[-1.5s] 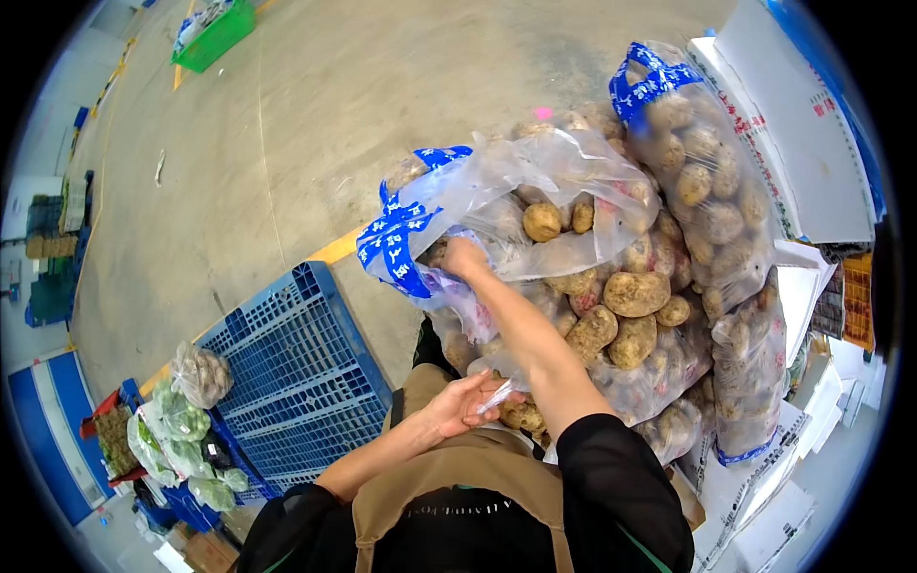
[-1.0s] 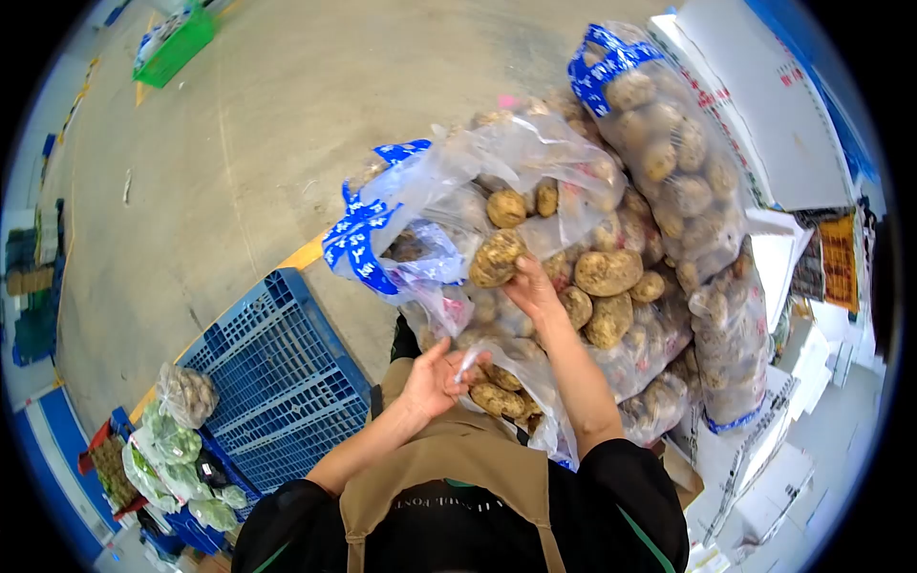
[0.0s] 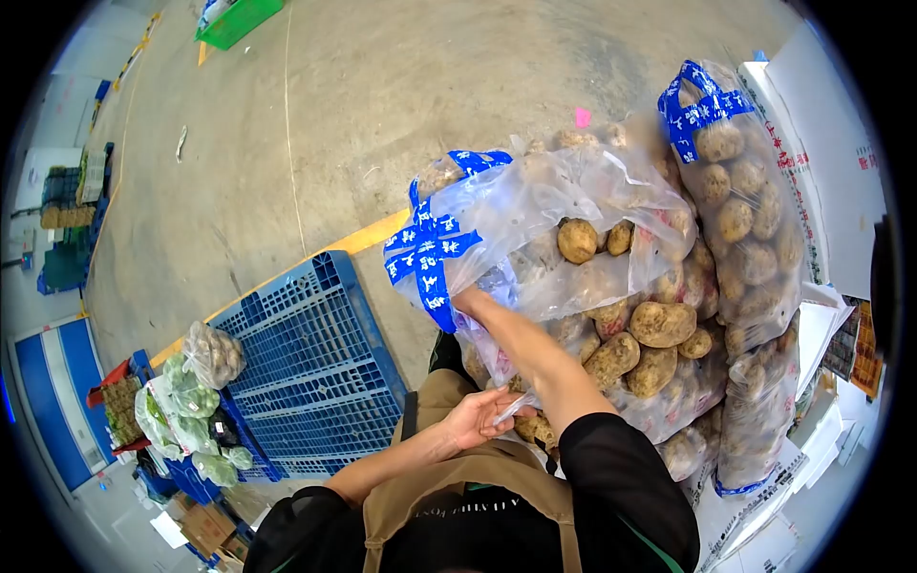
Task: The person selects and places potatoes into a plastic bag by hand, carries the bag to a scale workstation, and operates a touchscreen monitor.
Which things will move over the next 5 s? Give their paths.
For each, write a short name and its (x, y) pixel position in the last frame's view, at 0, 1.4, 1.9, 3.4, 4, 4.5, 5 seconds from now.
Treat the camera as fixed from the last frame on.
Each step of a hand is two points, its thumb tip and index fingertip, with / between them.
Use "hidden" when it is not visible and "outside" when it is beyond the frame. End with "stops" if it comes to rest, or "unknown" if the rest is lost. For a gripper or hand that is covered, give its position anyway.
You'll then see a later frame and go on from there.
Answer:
clear plastic bag of potatoes: (533, 424) (547, 418) (566, 430) (566, 474) (518, 430) (513, 416) (547, 444)
muddy brown potato: hidden (600, 418) (590, 403) (553, 464) hidden hidden hidden
left hand: (503, 384)/(530, 399) (503, 398)/(510, 395) (510, 418)/(504, 424) (549, 429)/(544, 440) (501, 425)/(500, 433) (489, 416)/(482, 429) (518, 385)/(524, 395)
right hand: (436, 282)/(438, 268) (645, 362)/(657, 359) (593, 401)/(597, 407) (549, 458)/(572, 439) (443, 270)/(436, 258) (436, 284)/(427, 266) (599, 436)/(577, 396)

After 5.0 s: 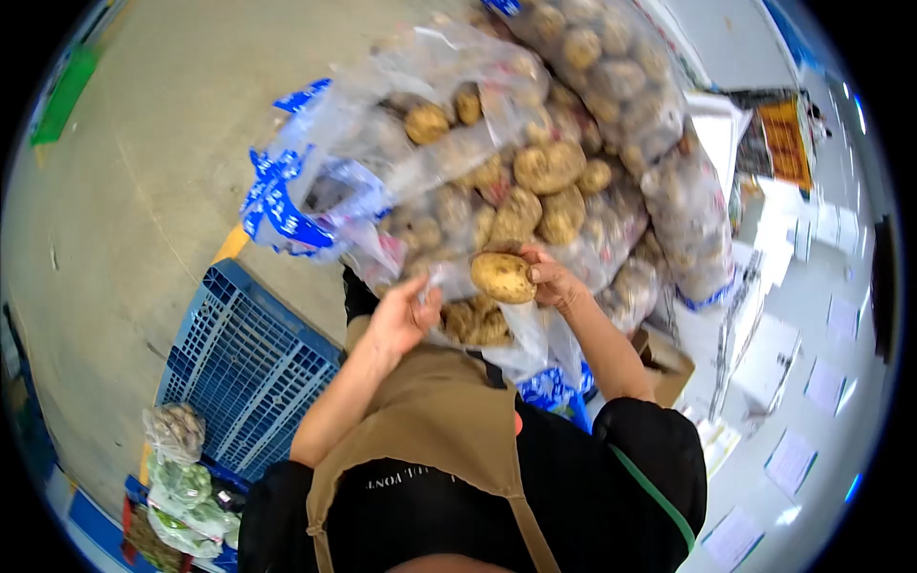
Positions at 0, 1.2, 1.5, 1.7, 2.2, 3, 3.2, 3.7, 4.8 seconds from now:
clear plastic bag of potatoes: (484, 318) (478, 318) (468, 301) (484, 294) (523, 318) (562, 348) (559, 348) (565, 342) (523, 332)
large round potato: (426, 123) (425, 124) (422, 124) (440, 137) (495, 259) (519, 288) (515, 287) (487, 332) (550, 346)
left hand: (422, 273)/(433, 279) (426, 292)/(452, 306) (409, 275)/(440, 286) (406, 257)/(432, 265) (446, 256)/(452, 269) (516, 292)/(509, 293) (501, 287)/(492, 295) (490, 293)/(485, 301) (477, 326)/(484, 322)
right hand: (529, 278)/(487, 253) (433, 130)/(445, 102) (417, 137)/(429, 102) (437, 156)/(450, 105) (502, 285)/(510, 223) (552, 282)/(536, 259) (546, 286)/(535, 260) (523, 318)/(504, 312) (561, 333)/(554, 323)

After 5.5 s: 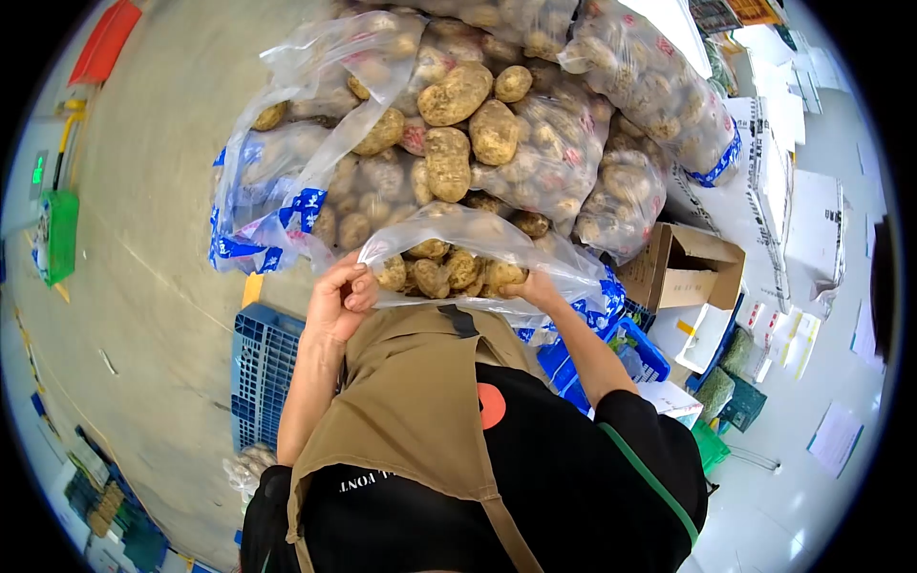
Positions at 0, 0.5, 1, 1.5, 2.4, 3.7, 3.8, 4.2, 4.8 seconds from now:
clear plastic bag of potatoes: (456, 264) (483, 264) (485, 279) (485, 279) (485, 279) (405, 290) (394, 283) (338, 246) (359, 242)
torn plastic potato sack with blue handles: (308, 143) (308, 143) (308, 143) (308, 143) (308, 143) (308, 143) (308, 143) (299, 139) (283, 140)
large round potato: (503, 278) (491, 284) (443, 279) (460, 295) (443, 302) (482, 285) (482, 285) hidden hidden
mud-patched round potato: (268, 115) (268, 115) (268, 115) (268, 115) (268, 115) hidden hidden (263, 113) (323, 138)
left hand: (360, 265)/(371, 256) (431, 292)/(423, 254) (435, 300)/(416, 251) (440, 310)/(423, 271) (420, 271)/(414, 268) (362, 261)/(371, 253) (362, 262)/(369, 253) (326, 256)/(336, 252) (318, 234)/(328, 225)
right hand: (504, 289)/(511, 268) (533, 302)/(477, 238) (476, 237)/(437, 255) (476, 302)/(459, 251) (457, 315)/(441, 263) (443, 202)/(446, 195) (362, 160)/(361, 143) (263, 121)/(253, 116) (336, 117)/(335, 123)

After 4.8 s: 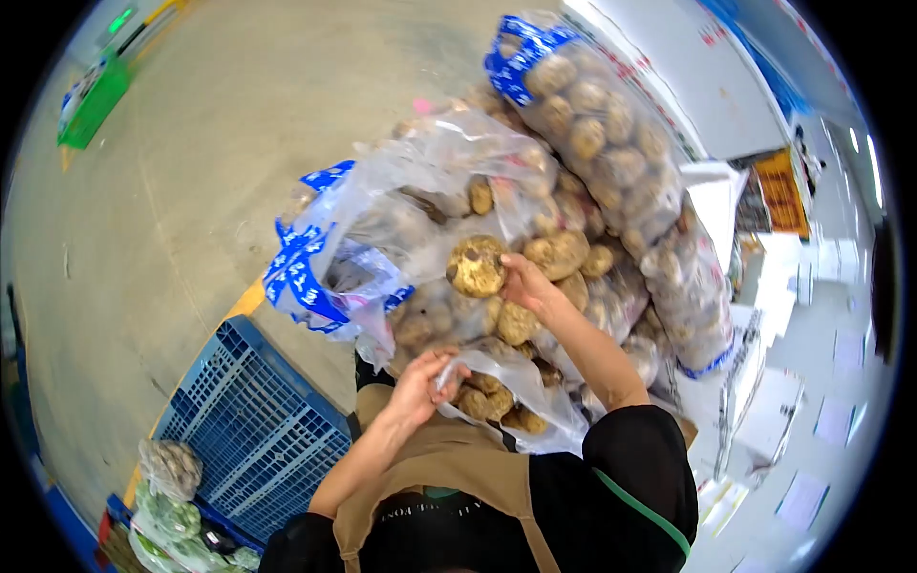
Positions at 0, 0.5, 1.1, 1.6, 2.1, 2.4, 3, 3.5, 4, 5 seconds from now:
clear plastic bag of potatoes: (502, 395) (532, 416) (499, 379) (498, 374) (517, 386) (529, 382) (511, 366) (509, 372) (541, 391) (530, 429)
torn plastic potato sack with blue handles: (408, 222) (408, 222) (407, 212) (406, 217) (414, 212) (414, 212) (412, 215) (416, 228) (430, 228) (430, 228)
mud-patched round potato: (477, 266) (523, 414) hidden hidden hidden hidden hidden hidden hidden hidden
brown oval potato: (480, 196) (480, 196) (482, 191) (488, 203) (527, 367) hidden hidden hidden hidden hidden
yellow oblong potato: hidden hidden hidden hidden hidden hidden (518, 191) (514, 188) (548, 354) hidden
left hand: (443, 358)/(454, 353) (494, 351)/(509, 344) (454, 357)/(474, 361) (458, 353)/(476, 357) (451, 329)/(470, 330) (478, 352)/(498, 354) (464, 341)/(484, 347) (454, 347)/(471, 351) (462, 355)/(482, 354) (484, 445)/(482, 449)
right hand: (500, 257)/(480, 248) (518, 420)/(506, 383) (472, 199)/(475, 189) (478, 203)/(480, 201) (542, 371)/(509, 358) (495, 272)/(488, 270) (518, 164)/(530, 150) (513, 166)/(520, 158) (554, 336)/(536, 307) (539, 422)/(564, 411)

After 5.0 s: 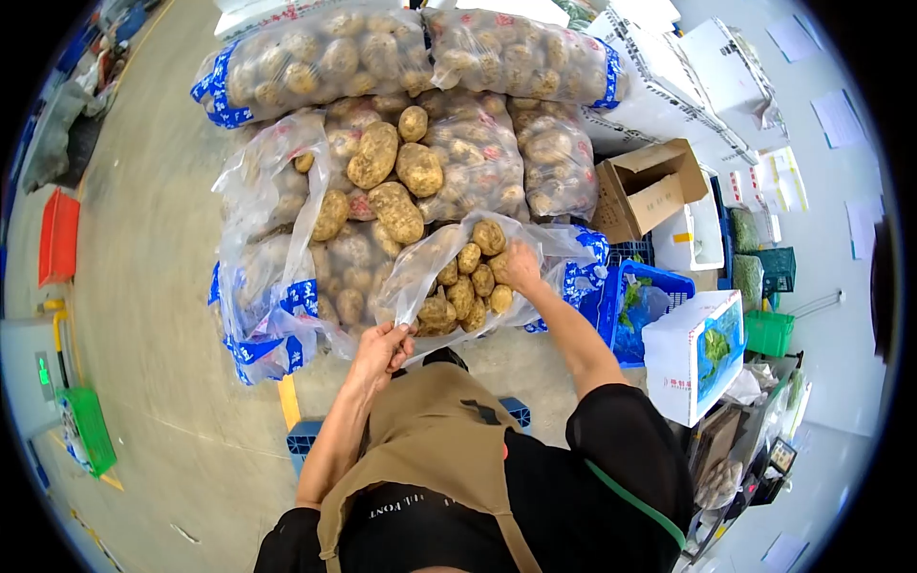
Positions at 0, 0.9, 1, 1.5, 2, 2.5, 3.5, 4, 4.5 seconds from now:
clear plastic bag of potatoes: (456, 279) (621, 326) (658, 343) (750, 438) (744, 491) (751, 500) (789, 478) (781, 466) (775, 476)
left hand: (405, 327)/(412, 332) (489, 325)/(493, 375) (561, 332)/(547, 386) (732, 393)/(701, 416) (743, 473)/(735, 473) (750, 499)/(751, 494) (790, 472)/(788, 472) (775, 464)/(775, 462) (769, 480)/(766, 477)
right hand: (502, 266)/(509, 238) (614, 320)/(611, 340) (638, 345)/(631, 365) (695, 500)/(672, 499) (690, 534)/(678, 535) (712, 550)/(709, 543) (775, 504)/(773, 491) (771, 489)/(770, 480) (758, 502)/(760, 493)

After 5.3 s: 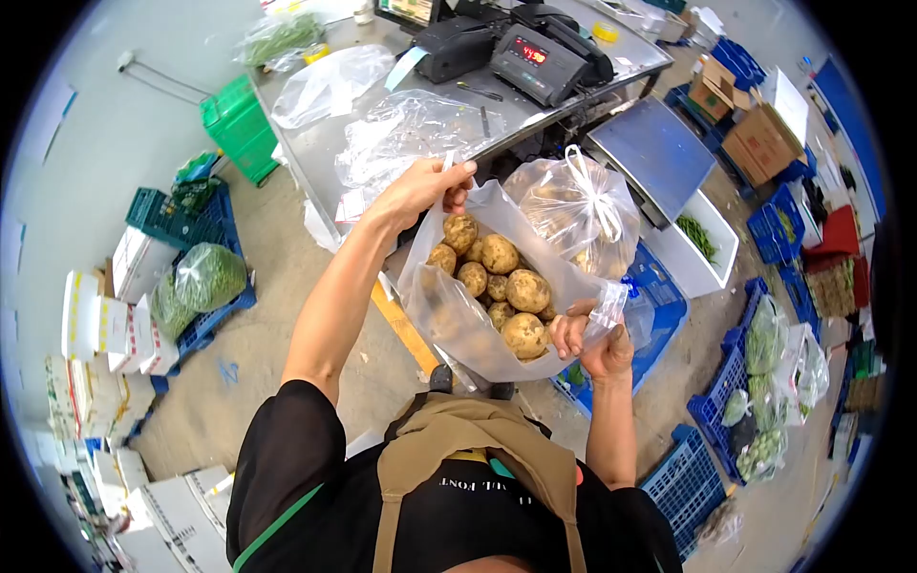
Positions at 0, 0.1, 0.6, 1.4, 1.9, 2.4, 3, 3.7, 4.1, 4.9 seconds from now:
clear plastic bag of potatoes: (487, 286) (477, 286) (469, 282) (657, 466) hidden hidden hidden hidden hidden hidden
left hand: (477, 166)/(467, 190) (469, 172)/(463, 195) (420, 187)/(423, 192) (665, 510)/(656, 512) (653, 568)/(651, 567) outside outside outside outside outside
right hand: (628, 327)/(572, 310) (618, 336)/(565, 316) (558, 353)/(563, 318) (622, 521)/(631, 518) outside outside outside outside outside outside

